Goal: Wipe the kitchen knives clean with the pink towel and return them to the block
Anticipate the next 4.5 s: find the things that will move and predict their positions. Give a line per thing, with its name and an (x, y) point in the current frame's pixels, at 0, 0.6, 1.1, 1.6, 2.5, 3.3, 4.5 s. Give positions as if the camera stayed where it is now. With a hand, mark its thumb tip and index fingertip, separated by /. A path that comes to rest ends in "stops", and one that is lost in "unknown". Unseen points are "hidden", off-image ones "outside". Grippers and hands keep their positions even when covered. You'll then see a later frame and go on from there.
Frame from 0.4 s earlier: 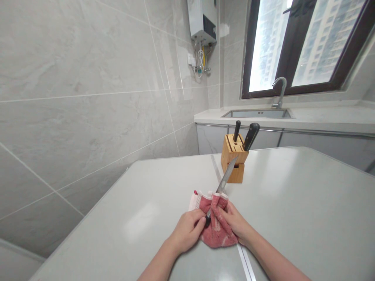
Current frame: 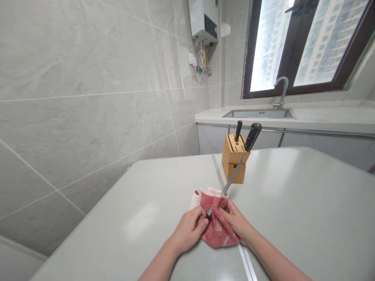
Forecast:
left hand: (209, 219)/(205, 223) (213, 227)/(203, 226) (212, 224)/(206, 228) (208, 218)/(210, 218) (204, 212)/(205, 224) (210, 221)/(199, 222) (205, 213)/(205, 225)
right hand: (215, 205)/(212, 199) (214, 207)/(211, 202) (216, 203)/(211, 199) (210, 213)/(207, 209) (212, 209)/(207, 203) stops

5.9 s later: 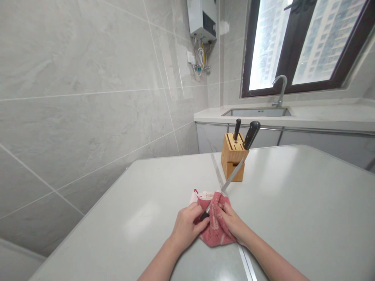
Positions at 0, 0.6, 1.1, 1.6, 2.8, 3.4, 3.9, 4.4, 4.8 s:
knife with silver and black handle: (224, 188) (223, 188) (222, 187) (223, 190) (216, 200) (201, 196) (184, 189) (189, 181) (211, 190)
pink towel: (215, 221) (215, 222) (214, 222) hidden (217, 214) (219, 210) (218, 210) (217, 210) (215, 213)
left hand: (209, 218)/(205, 222) (203, 213)/(201, 223) (208, 216)/(203, 223) (198, 204)/(198, 216) (194, 204)/(190, 216) (170, 195)/(174, 203) (154, 192)/(159, 198) (163, 192)/(168, 202) (185, 195)/(186, 206)

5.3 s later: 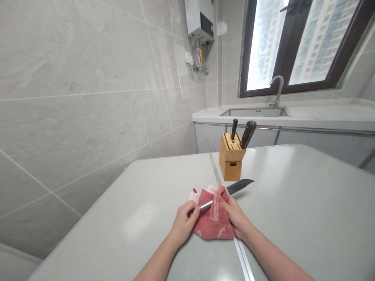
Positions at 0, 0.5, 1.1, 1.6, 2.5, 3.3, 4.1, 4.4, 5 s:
knife with silver and black handle: (226, 193) (225, 193) (223, 191) (208, 184) stops
left hand: (200, 206)/(198, 216) (201, 208)/(202, 218) (194, 203)/(194, 215) (187, 199)/(190, 211) stops

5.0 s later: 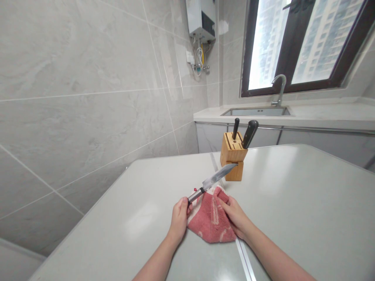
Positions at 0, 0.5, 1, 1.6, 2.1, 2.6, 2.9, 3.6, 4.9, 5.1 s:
knife with silver and black handle: (208, 183) (208, 184) (208, 183) (209, 184) (223, 192) (223, 191) (225, 190) (212, 190) (186, 194) (180, 190)
pink towel: (212, 218) (212, 218) (212, 218) (211, 218) (213, 220) (215, 221) (215, 219) (214, 225) (212, 225) (211, 224)
left hand: (186, 197)/(191, 210) (187, 197)/(191, 210) (186, 197)/(191, 210) (188, 197)/(192, 211) (199, 204)/(203, 216) (209, 217)/(206, 226) (205, 212)/(205, 224) (213, 232)/(210, 235) (201, 209)/(203, 204) (193, 201)/(197, 198)
right hand: (215, 199)/(211, 194) (215, 198)/(211, 194) (215, 198)/(210, 194) (215, 198)/(210, 195) (212, 202)/(208, 201) (213, 201)/(211, 199) (215, 198)/(213, 196) (207, 209)/(204, 206) (203, 215)/(197, 209) (204, 212)/(199, 209)

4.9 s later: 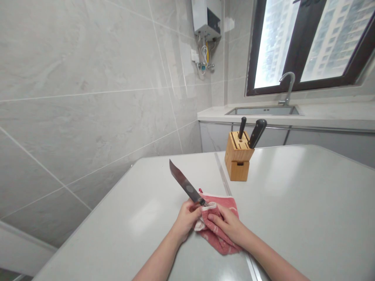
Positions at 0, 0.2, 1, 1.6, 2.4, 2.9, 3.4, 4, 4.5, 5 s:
knife with silver and black handle: (192, 193) (186, 188) (178, 185) (179, 185) (178, 185) (178, 185) (186, 187) stops
pink towel: (218, 224) (217, 223) (218, 224) (218, 224) (216, 223) (217, 215) (216, 218) (216, 222) (216, 225) (216, 225)
left hand: (207, 208)/(209, 203) (199, 199)/(203, 197) (188, 191)/(192, 188) (188, 191)/(192, 189) (187, 191)/(191, 188) (187, 192)/(191, 189) (194, 195)/(198, 192) (198, 198)/(202, 195) (202, 202)/(204, 198) (201, 202)/(202, 199)
right hand: (209, 214)/(203, 208) (210, 211)/(205, 207) (210, 211)/(205, 208) (210, 215)/(205, 211) (213, 207)/(209, 205) (221, 196)/(215, 193) unknown

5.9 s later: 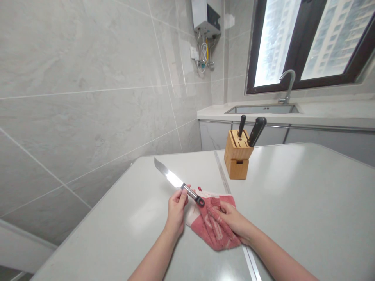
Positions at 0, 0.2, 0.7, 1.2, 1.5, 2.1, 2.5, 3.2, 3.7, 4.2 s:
knife with silver and black handle: (179, 183) (180, 183) (191, 187) (195, 188) (199, 191) (198, 193) (201, 196) stops
left hand: (187, 190)/(191, 186) (188, 190)/(192, 187) (200, 199)/(204, 194) (204, 203)/(208, 199) (208, 207)/(211, 201) (209, 207)/(213, 201) (210, 210)/(217, 213) (208, 208)/(215, 209) stops

